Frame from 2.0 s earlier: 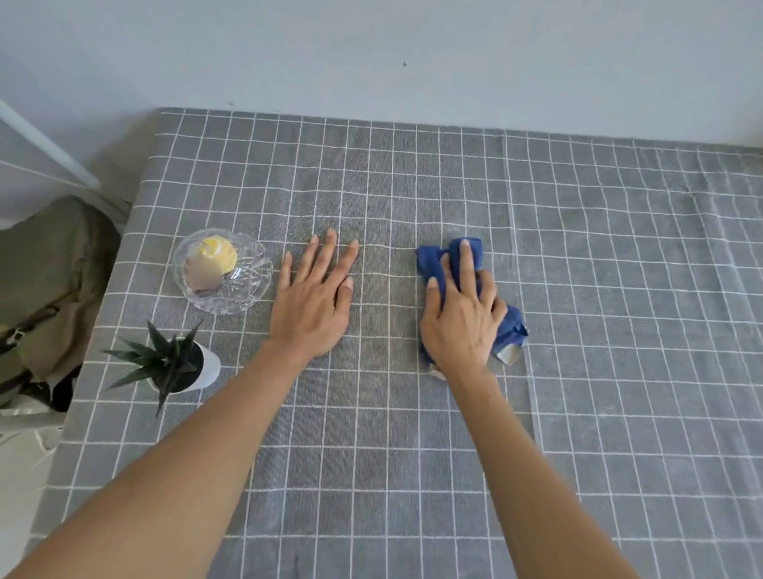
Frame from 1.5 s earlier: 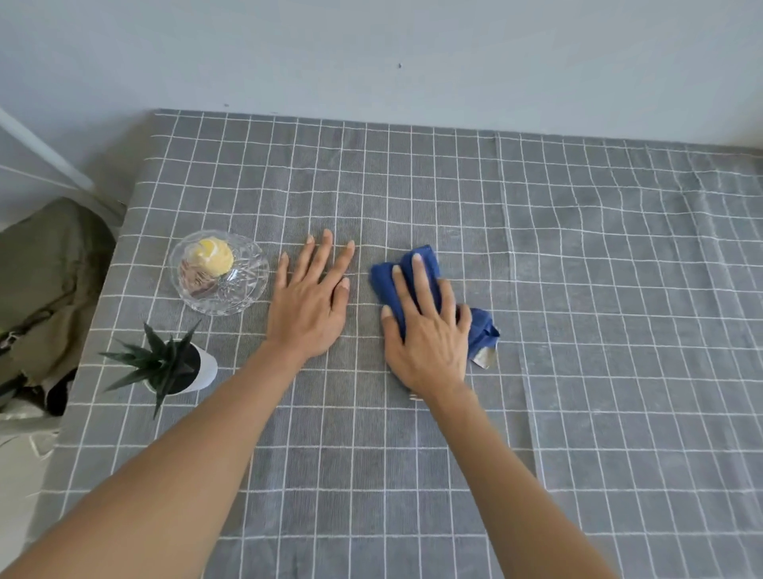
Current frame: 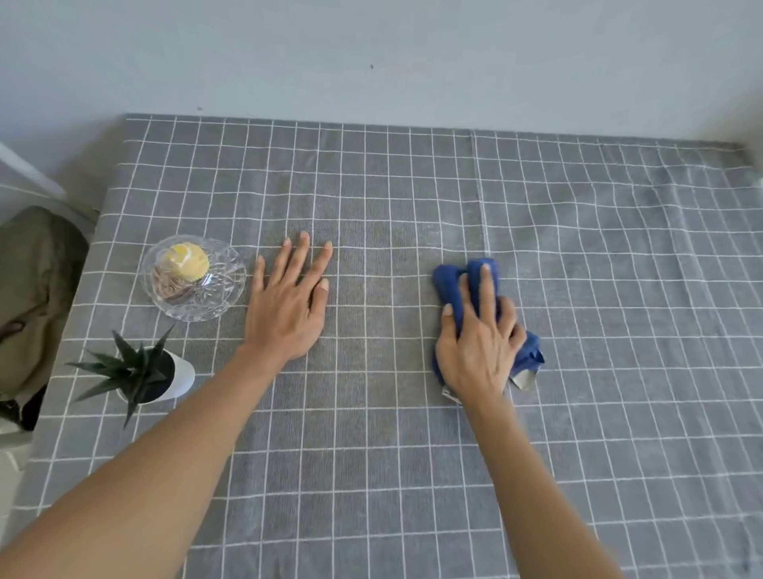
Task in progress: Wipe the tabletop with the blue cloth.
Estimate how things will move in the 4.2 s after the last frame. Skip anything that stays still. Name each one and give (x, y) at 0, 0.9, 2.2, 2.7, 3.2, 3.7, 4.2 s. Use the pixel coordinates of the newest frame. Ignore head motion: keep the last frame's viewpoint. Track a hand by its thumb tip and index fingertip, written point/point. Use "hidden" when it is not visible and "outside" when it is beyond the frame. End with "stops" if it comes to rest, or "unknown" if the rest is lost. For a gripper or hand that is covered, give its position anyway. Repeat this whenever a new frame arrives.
blue cloth: (482, 328) (454, 265) (518, 271) (549, 297) (488, 332) (603, 367) (523, 383)
left hand: (322, 279)/(324, 240) (374, 228)/(372, 195) (366, 227)/(366, 192) (366, 228)/(366, 193) (367, 227)/(367, 193) (382, 240)/(376, 205) (451, 348)/(446, 305)
right hand: (450, 311)/(466, 276) (427, 243)/(438, 216) (494, 245)/(512, 222) (525, 277)/(537, 250) (455, 321)/(464, 289) (576, 340)/(594, 311) (489, 377)/(490, 332)

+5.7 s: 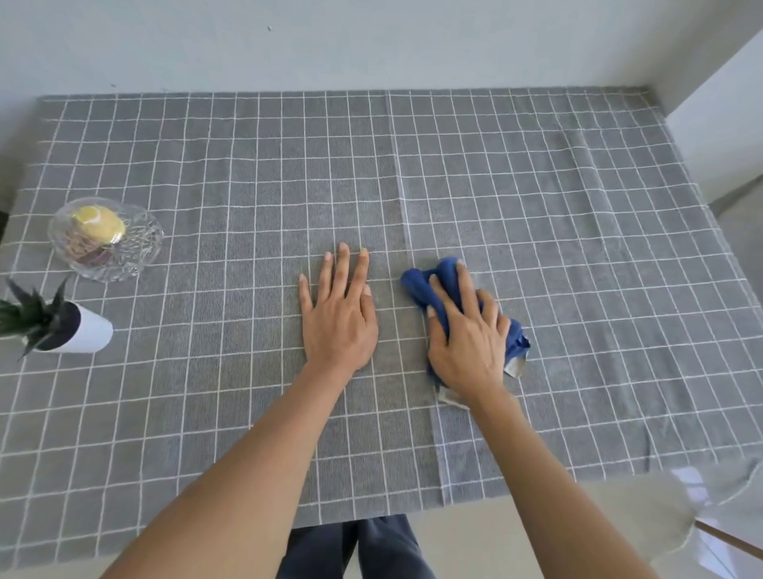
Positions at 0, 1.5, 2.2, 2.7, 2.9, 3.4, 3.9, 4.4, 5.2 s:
blue cloth: (465, 326) (469, 386) (530, 374) (515, 361) (420, 331) (345, 314) (362, 272) (325, 242) (384, 307)
left hand: (363, 286)/(358, 248) (365, 342)/(355, 299) (364, 342)/(354, 299) (362, 341)/(356, 297) (286, 313)/(276, 273) (203, 289)/(188, 252) (222, 265)/(209, 227) (214, 251)/(207, 213) (218, 251)/(206, 215)
right hand: (432, 314)/(438, 279) (435, 381)/(439, 345) (501, 359)/(508, 323) (487, 340)/(498, 303) (388, 314)/(395, 276) (314, 312)/(316, 267) (336, 253)/(347, 218) (288, 227)/(296, 190) (349, 291)/(375, 258)

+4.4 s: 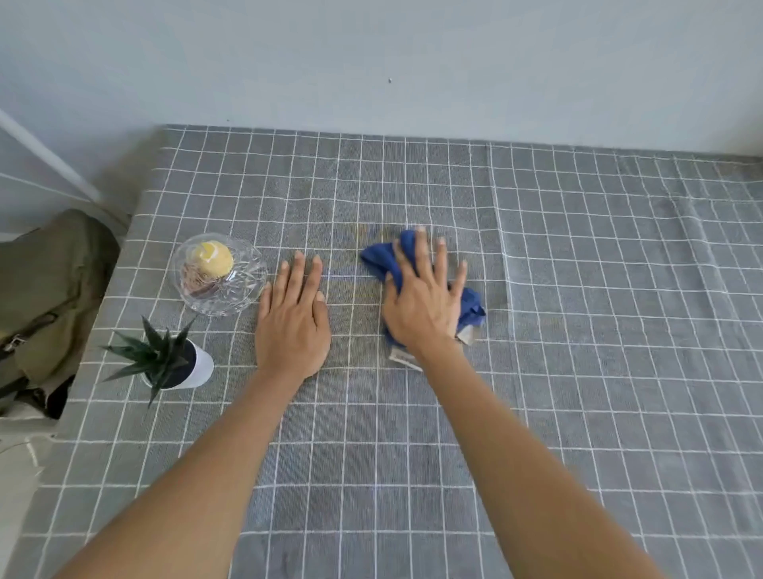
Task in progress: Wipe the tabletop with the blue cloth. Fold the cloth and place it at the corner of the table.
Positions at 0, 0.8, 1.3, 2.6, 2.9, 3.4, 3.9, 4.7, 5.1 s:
blue cloth: (422, 294) (486, 377) (487, 384) (563, 378) outside outside outside outside outside
left hand: (315, 293)/(311, 255) (318, 294)/(309, 256) (461, 316)/(443, 279) (486, 314)/(486, 291) (661, 303)/(659, 274) outside outside outside/(739, 403) outside/(753, 402)
right hand: (388, 276)/(398, 238) (448, 351)/(474, 317) (504, 324)/(510, 292) (613, 313)/(597, 293) outside outside outside outside outside

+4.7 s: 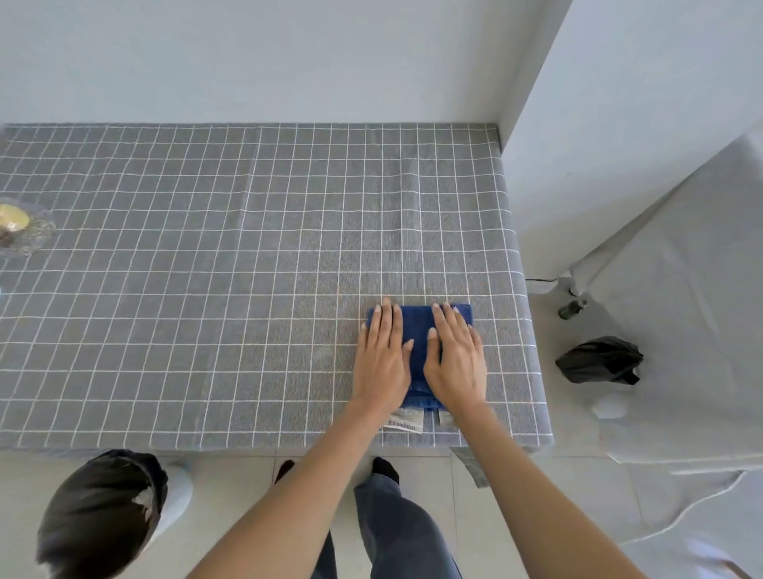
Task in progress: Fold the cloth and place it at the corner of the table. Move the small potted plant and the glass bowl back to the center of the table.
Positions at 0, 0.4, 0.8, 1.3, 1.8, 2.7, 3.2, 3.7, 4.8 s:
blue cloth: (420, 357) (424, 357) (425, 357) (430, 345) stops
glass bowl with yellow ornament: (17, 227) (17, 227) (17, 227) (17, 227) (17, 227) (17, 227) (17, 227) (19, 230) (53, 241)
left hand: (409, 334)/(392, 309) (410, 344)/(392, 306) (411, 343)/(393, 305) (307, 315)/(283, 279) (91, 306)/(70, 275) outside outside outside outside
right hand: (434, 331)/(435, 307) (453, 345)/(462, 312) (449, 341)/(461, 310) (417, 304)/(430, 273) (236, 278)/(259, 240) (5, 266)/(14, 231) outside outside (19, 269)/(33, 210)

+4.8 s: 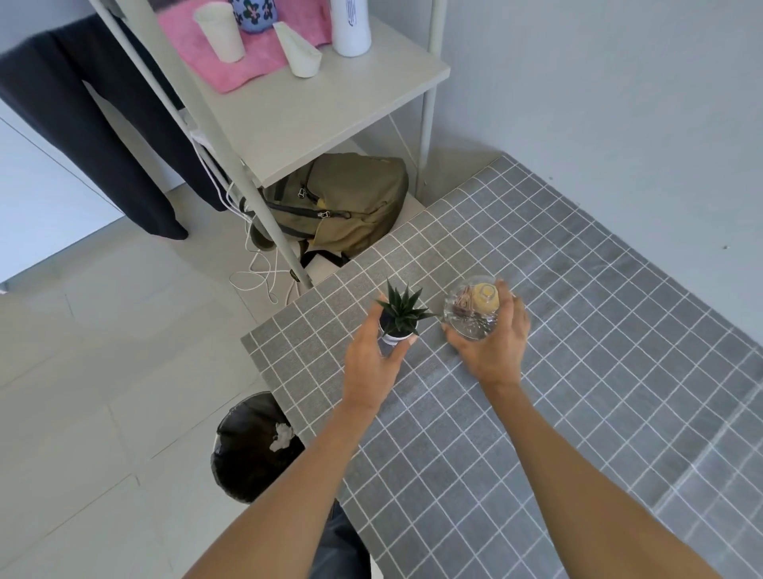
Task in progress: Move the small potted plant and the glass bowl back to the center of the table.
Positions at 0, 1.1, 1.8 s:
small succulent in white pot: (398, 320) (653, 407) (711, 410)
glass bowl with yellow ornament: (475, 308) (736, 486) (759, 469)
left hand: (415, 335)/(392, 304) (665, 434)/(655, 381) (726, 436)/(716, 389)
right hand: (443, 325)/(495, 283) (693, 470)/outside (713, 452)/outside

